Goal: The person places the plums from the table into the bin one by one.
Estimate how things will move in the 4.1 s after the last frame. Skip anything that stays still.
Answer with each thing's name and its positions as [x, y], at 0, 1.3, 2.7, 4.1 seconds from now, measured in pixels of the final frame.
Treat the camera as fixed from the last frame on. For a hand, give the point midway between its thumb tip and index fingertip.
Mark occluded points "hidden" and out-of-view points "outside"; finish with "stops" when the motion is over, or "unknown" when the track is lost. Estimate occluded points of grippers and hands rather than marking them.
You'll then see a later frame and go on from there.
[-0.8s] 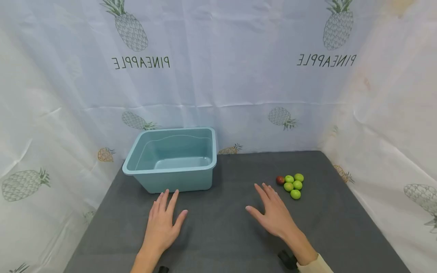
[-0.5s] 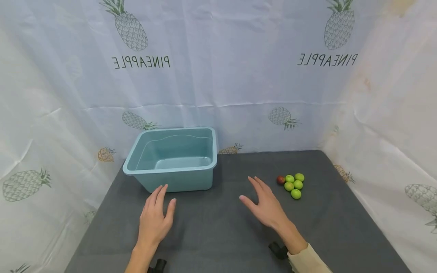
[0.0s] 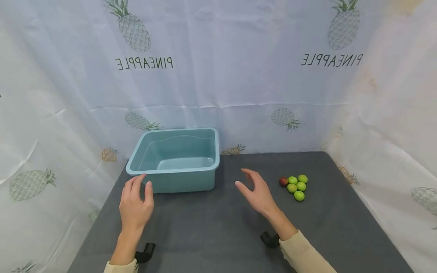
light blue plastic bin: [175, 160] [176, 160] [185, 166] [202, 172]
left hand: [144, 181] [127, 158] [139, 164] [155, 175]
right hand: [239, 178] [217, 154] [226, 161] [247, 170]

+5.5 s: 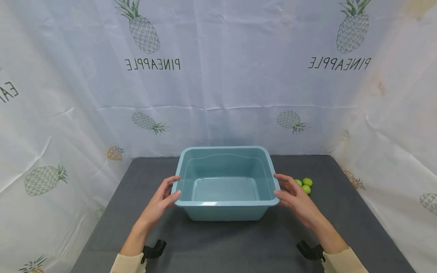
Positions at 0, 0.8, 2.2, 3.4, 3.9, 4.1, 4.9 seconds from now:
left hand: [178, 187] [184, 190] [186, 182] stops
right hand: [277, 185] [286, 188] [285, 189] [302, 190] [306, 192] [307, 194] [307, 201]

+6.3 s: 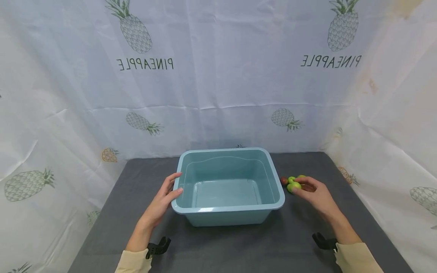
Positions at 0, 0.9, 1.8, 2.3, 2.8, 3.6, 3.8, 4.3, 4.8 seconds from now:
green plum: [296, 187] [282, 165] [261, 150] [246, 144] [227, 144] [214, 161] [212, 163] [207, 166] [205, 175]
right hand: [295, 186] [282, 163] [261, 149] [245, 143] [225, 144] [212, 161] [209, 165] [204, 169] [203, 178]

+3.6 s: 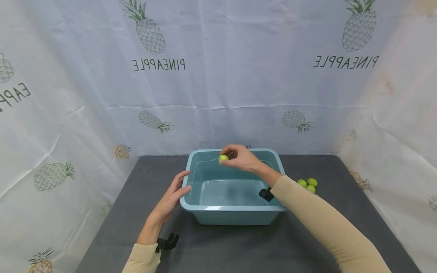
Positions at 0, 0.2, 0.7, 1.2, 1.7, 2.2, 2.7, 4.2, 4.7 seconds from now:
green plum: [223, 160] [222, 162] [216, 164] [214, 173] [211, 188] stops
right hand: [220, 161] [218, 164] [213, 169] [212, 178] [213, 173] [213, 170] [222, 174] [290, 172] [302, 175]

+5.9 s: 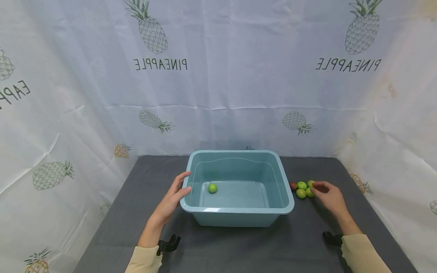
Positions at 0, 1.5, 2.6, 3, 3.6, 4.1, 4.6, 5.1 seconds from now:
green plum: [311, 192] [313, 191] [303, 191] [301, 190] [297, 186] [299, 181] [296, 173] [287, 162]
right hand: [315, 188] [313, 189] [303, 191] [300, 191] [298, 188] [299, 183] [296, 174] [287, 163]

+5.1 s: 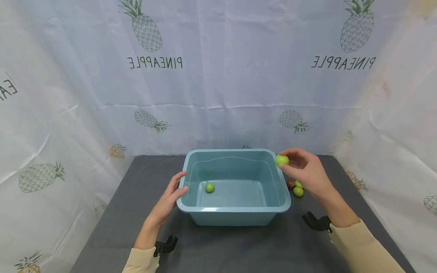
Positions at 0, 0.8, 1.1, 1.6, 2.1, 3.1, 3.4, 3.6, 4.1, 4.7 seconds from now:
green plum: [282, 161] [262, 144] [258, 139] [243, 141] [233, 147] [221, 166] [219, 170] [222, 172] [208, 200] [208, 200]
right hand: [282, 162] [263, 143] [254, 140] [240, 141] [231, 148] [219, 167] [217, 171] [218, 173] [219, 170] [219, 160]

